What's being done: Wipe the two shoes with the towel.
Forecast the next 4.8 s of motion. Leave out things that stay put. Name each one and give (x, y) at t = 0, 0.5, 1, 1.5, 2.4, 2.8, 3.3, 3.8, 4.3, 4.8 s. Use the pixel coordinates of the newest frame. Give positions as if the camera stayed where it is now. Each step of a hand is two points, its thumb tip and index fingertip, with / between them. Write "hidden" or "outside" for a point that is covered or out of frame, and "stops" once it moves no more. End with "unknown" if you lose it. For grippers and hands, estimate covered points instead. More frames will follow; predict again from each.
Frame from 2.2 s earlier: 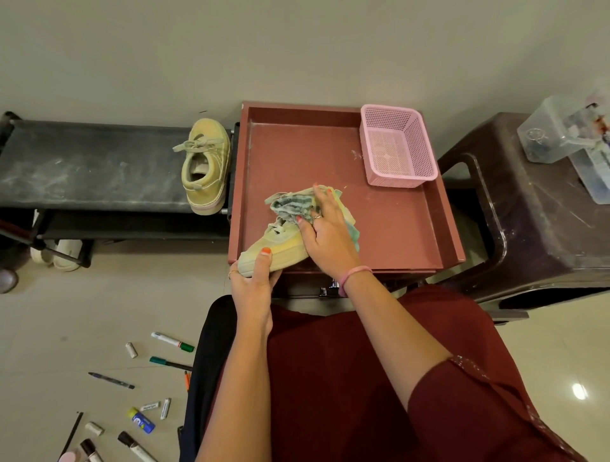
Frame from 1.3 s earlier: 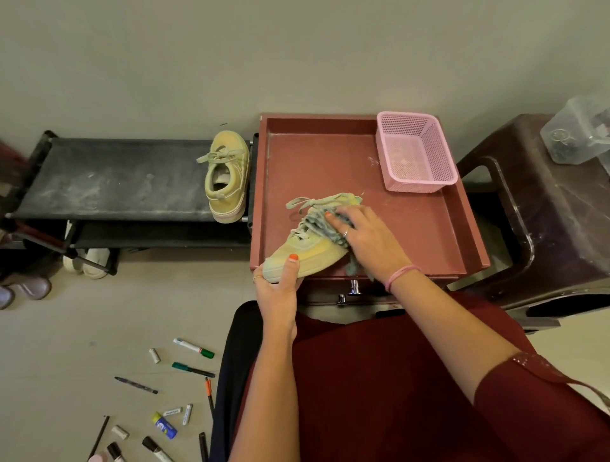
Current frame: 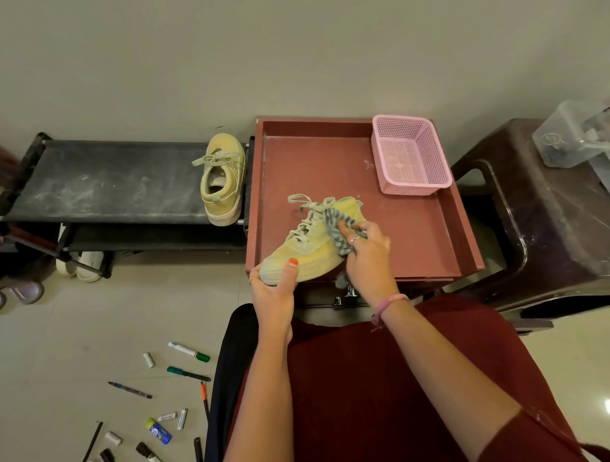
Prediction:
yellow lace-up sneaker: (313, 242) (309, 238) (312, 234) (314, 231) (320, 237) (323, 237) (319, 238) (319, 237) (315, 230) (321, 234)
green striped towel: (343, 234) (346, 242) (326, 249) (332, 252) (327, 258) (330, 256) (359, 235) (332, 252) (335, 240) (390, 242)
left hand: (293, 261)/(275, 258) (285, 257)/(263, 256) (316, 244)/(271, 249) (328, 252)/(299, 237) (336, 265)/(312, 242) (340, 267)/(311, 242) (329, 260)/(293, 240) (317, 257)/(292, 243) (296, 244)/(276, 239) (284, 257)/(278, 240)
right hand: (353, 248)/(332, 224) (361, 248)/(348, 219) (341, 256)/(327, 231) (344, 245)/(323, 226) (341, 247)/(309, 234) (343, 244)/(315, 235) (375, 244)/(360, 225) (351, 258)/(339, 235) (353, 256)/(339, 231) (410, 244)/(392, 210)

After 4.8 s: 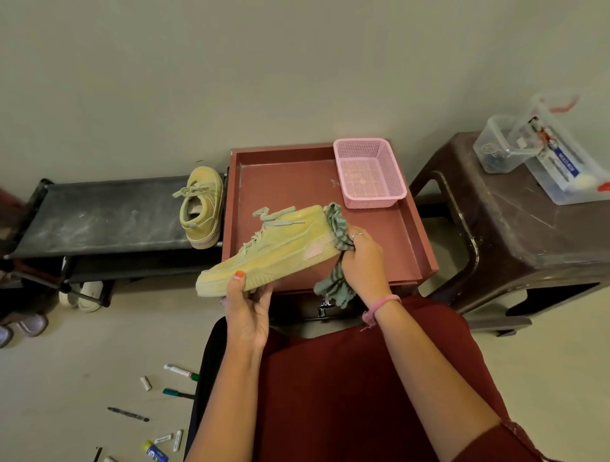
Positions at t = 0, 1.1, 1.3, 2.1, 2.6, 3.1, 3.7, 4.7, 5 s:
yellow lace-up sneaker: (276, 249) (301, 236) (299, 239) (300, 258) (301, 259) (320, 255) (305, 268) (295, 268) (299, 270)
green striped towel: (339, 251) (374, 245) (367, 241) (353, 240) (351, 267) (367, 250) (317, 263) (306, 257) (309, 263)
left hand: (240, 270)/(241, 257) (267, 245)/(278, 238) (301, 242)/(306, 236) (306, 253)/(313, 250) (293, 263)/(322, 250) (300, 257)/(323, 258) (301, 265)/(323, 260) (292, 275)/(305, 260) (299, 271)/(320, 269)
right hand: (356, 251)/(339, 223) (364, 240)/(371, 220) (361, 243)/(367, 220) (361, 243)/(356, 222) (313, 295)/(303, 263) (373, 252)/(354, 238) (311, 273)/(306, 241) (280, 269)/(272, 251) (298, 279)/(291, 245)

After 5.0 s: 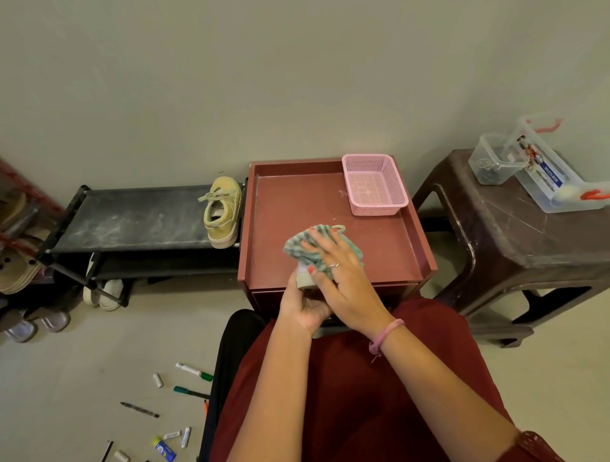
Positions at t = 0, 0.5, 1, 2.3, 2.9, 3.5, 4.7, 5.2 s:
yellow lace-up sneaker: (311, 259) (313, 254) (294, 254) (295, 260) (295, 250) (294, 251) (299, 256) (294, 259)
green striped towel: (320, 248) (336, 248) (308, 256) (301, 266) (294, 256) (292, 259) (341, 244) (316, 242)
left hand: (311, 259)/(329, 259) (281, 256)/(306, 263) (283, 249)/(296, 245) (271, 273)/(281, 266) (281, 267)/(284, 255) (282, 270)/(280, 260) (293, 277)/(281, 260) (280, 273)/(277, 264)
right hand: (311, 261)/(305, 233) (331, 236)/(318, 235) (300, 264)/(290, 243) (286, 278)/(278, 266) (271, 265)/(263, 255) (273, 269)/(263, 259) (340, 232)/(344, 243) (310, 253)/(311, 242)

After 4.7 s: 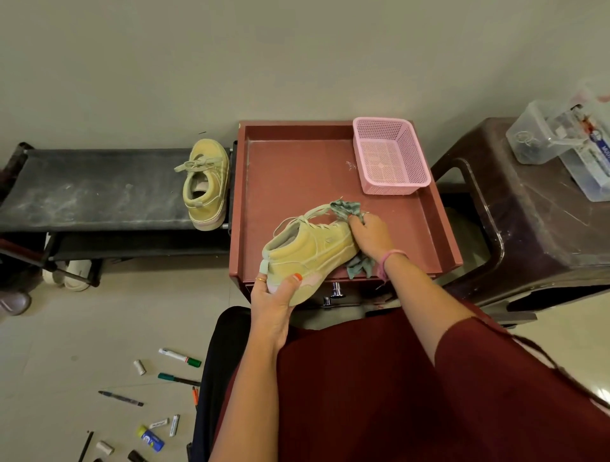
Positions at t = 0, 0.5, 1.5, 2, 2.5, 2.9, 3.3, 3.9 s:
yellow lace-up sneaker: (307, 251) (299, 251) (303, 245) (303, 246) (295, 249) (292, 245) (291, 243) (292, 239)
green striped towel: (355, 232) (328, 233) (343, 228) (347, 233) (341, 229) (325, 230) (331, 222) (342, 219)
left hand: (299, 276)/(284, 255) (283, 270)/(279, 258) (302, 276)/(280, 251) (293, 282)/(277, 244) (289, 283)/(268, 250) (289, 281)/(274, 253) (291, 276)/(276, 252) (289, 276)/(276, 251)
right hand: (354, 218)/(359, 232) (321, 247)/(321, 231) (341, 212)/(340, 229) (346, 219)/(343, 226) (340, 223)/(334, 219) (325, 239)/(334, 219) (323, 230)/(329, 215) (337, 193)/(332, 205)

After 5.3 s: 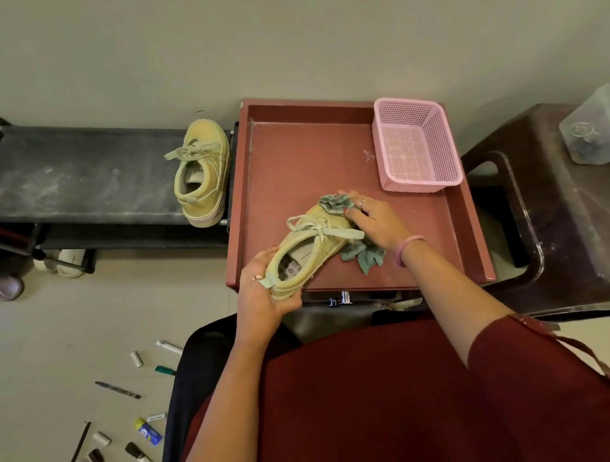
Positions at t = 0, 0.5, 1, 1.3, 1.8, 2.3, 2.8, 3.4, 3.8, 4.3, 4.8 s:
yellow lace-up sneaker: (309, 248) (312, 254) (311, 263) (318, 260) (319, 264) (319, 262) (307, 250) (313, 248) (291, 236) (128, 216) (119, 171)
green striped towel: (353, 231) (340, 202) (333, 204) (339, 202) (333, 206) (330, 205) (366, 213) (342, 260) (339, 292) (328, 258) (316, 234)
left hand: (299, 292)/(290, 257) (310, 294)/(286, 252) (307, 294)/(286, 252) (297, 293)/(287, 250) (310, 297)/(291, 254) (313, 296)/(290, 256) (304, 295)/(281, 264) (314, 292)/(296, 261) (301, 275)/(267, 254) (154, 262)/(102, 251) (140, 195)/(95, 194)
right hand: (342, 213)/(336, 218) (320, 209)/(336, 224) (314, 235)/(329, 247) (311, 223)/(318, 236) (295, 244)/(295, 253) (303, 239)/(305, 250) (335, 215)/(333, 198) (351, 240)/(341, 235) (362, 256)/(338, 254) (328, 230)/(324, 228) (318, 206)/(313, 209)

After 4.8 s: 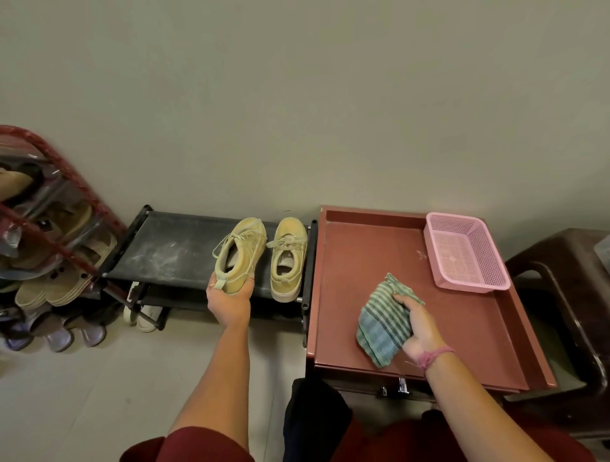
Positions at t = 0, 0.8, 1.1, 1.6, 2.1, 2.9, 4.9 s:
yellow lace-up sneaker: (239, 254) (254, 252) stops
green striped towel: (386, 320) (378, 315) (383, 313) (407, 338) (456, 391) (532, 360) (456, 256)
left hand: (253, 274)/(220, 269) (269, 280)/(244, 267) (265, 291)/(227, 277) (354, 328)/(349, 310) (451, 359)/(445, 346) (567, 391)/(540, 371) (468, 277)/(449, 282)
right hand: (389, 296)/(384, 299) (373, 297)/(374, 295) (380, 295)/(378, 293) (425, 301)/(404, 301) (484, 334)/(464, 325) (536, 312)/(536, 292) (460, 254)/(458, 227)

